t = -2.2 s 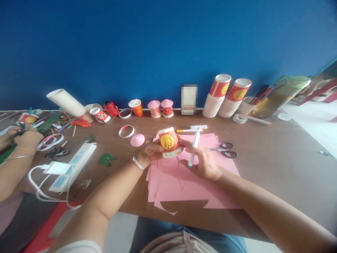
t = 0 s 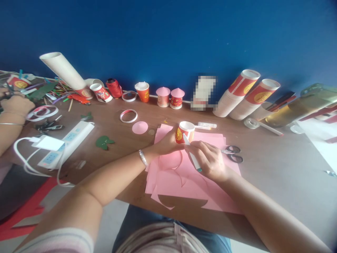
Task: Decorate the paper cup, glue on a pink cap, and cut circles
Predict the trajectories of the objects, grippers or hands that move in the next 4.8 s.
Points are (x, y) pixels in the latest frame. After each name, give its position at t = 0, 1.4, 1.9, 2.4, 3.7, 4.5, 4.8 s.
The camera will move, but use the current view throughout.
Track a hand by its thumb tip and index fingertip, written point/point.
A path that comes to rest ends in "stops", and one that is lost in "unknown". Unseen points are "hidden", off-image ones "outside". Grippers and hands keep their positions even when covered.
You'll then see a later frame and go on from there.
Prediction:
left hand: (192, 147)/(186, 134) (191, 142)/(186, 138) (190, 142)/(186, 135) (192, 145)/(185, 133) (189, 144)/(185, 131) (191, 140)/(186, 136) (191, 140)/(186, 137)
right hand: (196, 152)/(183, 148) (201, 150)/(192, 150) (195, 154)/(186, 153) (197, 152)/(184, 149) (193, 154)/(184, 153) (201, 152)/(189, 149) (201, 152)/(191, 150)

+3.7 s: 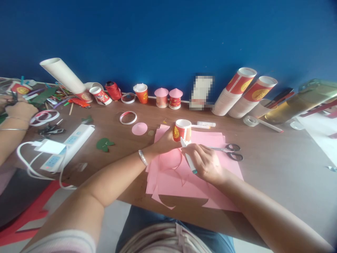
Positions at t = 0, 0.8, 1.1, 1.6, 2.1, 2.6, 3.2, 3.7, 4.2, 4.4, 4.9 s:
white marker with teal end: (189, 156) (194, 153) (196, 153) (203, 150) (201, 149) (200, 150) (201, 150) (201, 149) (197, 152) stops
right hand: (192, 154)/(183, 153) (200, 151)/(188, 149) (200, 151)/(189, 149) (196, 146)/(192, 145) (196, 146)/(190, 145) (195, 147)/(191, 147) (196, 148)/(190, 144) (196, 147)/(190, 142) (194, 150)/(187, 147) stops

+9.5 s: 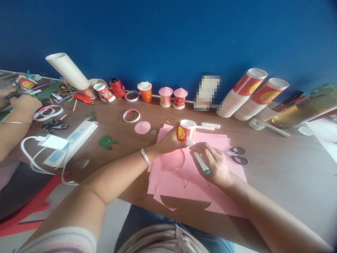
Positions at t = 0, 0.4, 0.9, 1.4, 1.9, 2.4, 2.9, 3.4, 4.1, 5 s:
white marker with teal end: (198, 156) (200, 158) (201, 155) (201, 157) (198, 156) (205, 157) (205, 153) (203, 152) (203, 156) (200, 154)
right hand: (200, 156)/(189, 150) (201, 155)/(191, 151) (202, 153)/(191, 148) (201, 154)/(191, 149) (200, 154)/(189, 149) (200, 153)/(194, 150) (201, 150)/(195, 146) (201, 150)/(193, 146) (200, 152)/(194, 150) (201, 152)/(192, 150)

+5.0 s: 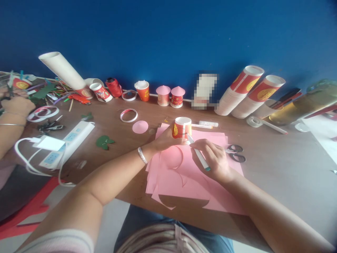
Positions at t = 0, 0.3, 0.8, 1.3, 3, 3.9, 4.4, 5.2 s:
left hand: (191, 141)/(190, 136) (190, 141)/(189, 135) (189, 142)/(187, 131) (191, 143)/(187, 128) unknown

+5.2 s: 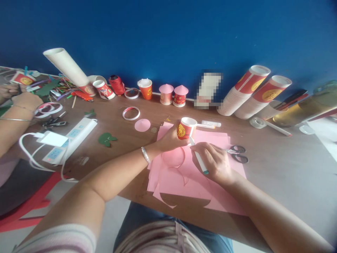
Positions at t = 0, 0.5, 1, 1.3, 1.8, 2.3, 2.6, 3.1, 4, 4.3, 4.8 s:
white marker with teal end: (199, 156) (195, 154) (196, 155) (198, 159) (209, 138) (208, 135) (208, 136) (205, 139) (206, 143) (208, 140) (207, 140)
left hand: (190, 141)/(188, 127) (192, 143)/(188, 127) (191, 142)/(188, 127) (190, 142)/(187, 128) (193, 137)/(193, 127) (191, 135)/(192, 123) (190, 133)/(190, 122) (194, 136)/(193, 127) (191, 133)/(190, 129) (186, 130)/(189, 126) (191, 135)/(192, 130)
right hand: (200, 154)/(190, 149) (199, 152)/(189, 148) (199, 153)/(189, 149) (199, 154)/(190, 152) (202, 142)/(200, 135) (196, 140)/(199, 134) (196, 140)/(199, 132) (198, 143)/(196, 136) (197, 147)/(195, 140) (200, 143)/(198, 137) (200, 142)/(198, 138)

